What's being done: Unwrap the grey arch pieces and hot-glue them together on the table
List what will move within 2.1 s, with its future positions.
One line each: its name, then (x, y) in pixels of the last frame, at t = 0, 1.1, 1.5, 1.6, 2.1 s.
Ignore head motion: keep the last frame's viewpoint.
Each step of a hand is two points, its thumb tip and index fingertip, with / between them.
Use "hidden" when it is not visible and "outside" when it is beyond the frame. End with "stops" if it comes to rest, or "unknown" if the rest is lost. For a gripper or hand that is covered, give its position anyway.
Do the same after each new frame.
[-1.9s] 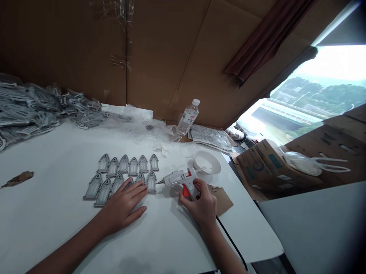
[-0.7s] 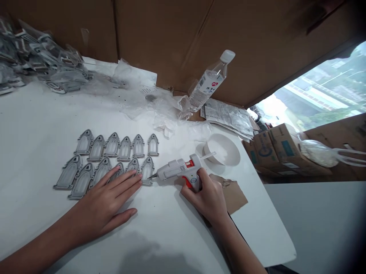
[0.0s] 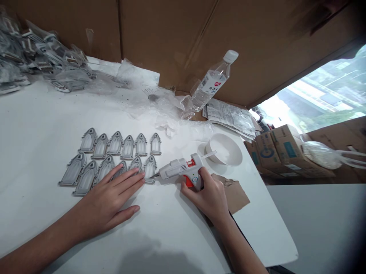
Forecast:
white hot glue gun with red trigger: (184, 168) (185, 169) (187, 167) (191, 163) (186, 158)
left hand: (135, 206)/(146, 182) (136, 205)/(147, 182) (136, 205)/(148, 181) (135, 204)/(147, 181) (122, 197)/(133, 178)
right hand: (186, 181)/(199, 182) (187, 182)/(203, 184) (186, 181)/(205, 182) (187, 178)/(206, 180) (177, 179)/(195, 173)

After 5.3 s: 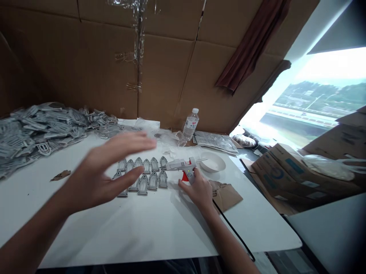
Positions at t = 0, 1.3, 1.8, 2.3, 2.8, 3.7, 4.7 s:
white hot glue gun with red trigger: (184, 165) (178, 169) (177, 169) (176, 169) (175, 169) (176, 168) (176, 172)
right hand: (182, 179)/(190, 174) (180, 182)/(185, 179) (176, 182)/(184, 179) (175, 182)/(183, 178) (175, 181)/(182, 178) (176, 181)/(185, 177) (181, 185)/(186, 182)

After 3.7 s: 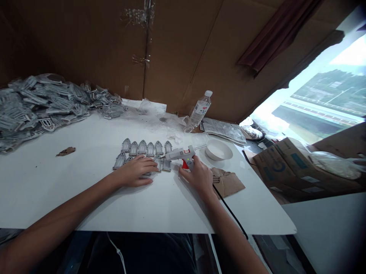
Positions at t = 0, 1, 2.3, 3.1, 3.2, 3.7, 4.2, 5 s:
white hot glue gun with red trigger: (183, 154) (183, 157) (181, 159) (182, 159) (183, 159) (184, 157) (173, 155) (175, 155)
left hand: (151, 180)/(160, 172) (150, 177)/(155, 170) (150, 177)/(154, 172) (150, 178)/(153, 173) (150, 178)/(153, 173) (149, 178)/(153, 171) (137, 181)/(147, 169) (140, 187)/(151, 171)
right hand: (182, 166)/(191, 163) (186, 170)/(192, 168) (183, 172)/(190, 168) (185, 172)/(192, 168) (185, 172)/(192, 168) (184, 170)/(194, 169) (173, 166)/(182, 165) (174, 166)/(183, 165)

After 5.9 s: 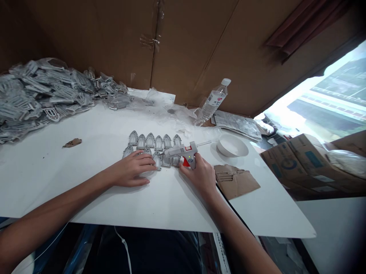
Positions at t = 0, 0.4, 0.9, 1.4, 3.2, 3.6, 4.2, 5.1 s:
white hot glue gun with red trigger: (184, 151) (183, 152) (183, 152) (184, 152) (277, 109) (333, 119) (189, 147) (187, 151)
left hand: (148, 181)/(160, 170) (149, 181)/(158, 170) (149, 182)/(158, 170) (149, 181)/(158, 170) (147, 180)/(157, 169) (148, 180)/(157, 169) (147, 179)/(156, 169) (137, 151)/(139, 134)
right hand: (183, 163)/(192, 162) (182, 163)/(191, 161) (182, 163)/(191, 161) (183, 162)/(192, 160) (259, 131)/(259, 135) (297, 141)/(289, 135) (184, 161)/(200, 163) (184, 164)/(197, 165)

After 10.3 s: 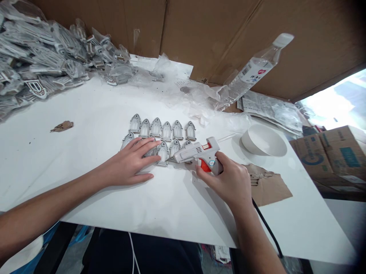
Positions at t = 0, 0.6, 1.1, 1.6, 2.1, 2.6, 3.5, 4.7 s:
white hot glue gun with red trigger: (201, 152) (201, 153) (201, 153) (206, 144) (203, 137) (202, 139) (192, 140) (185, 144)
left hand: (152, 174)/(160, 160) (152, 173)/(160, 160) (151, 172)/(159, 158) (146, 163)/(149, 154) (147, 170)/(157, 156) (149, 172)/(156, 157) (149, 170)/(153, 160) (147, 169)/(147, 164)
right hand: (198, 164)/(218, 169) (200, 166)/(218, 170) (199, 168)/(220, 171) (199, 164)/(223, 168) (197, 161)/(210, 161) (192, 160)/(203, 158) (190, 159)/(199, 155) (184, 160)/(192, 154)

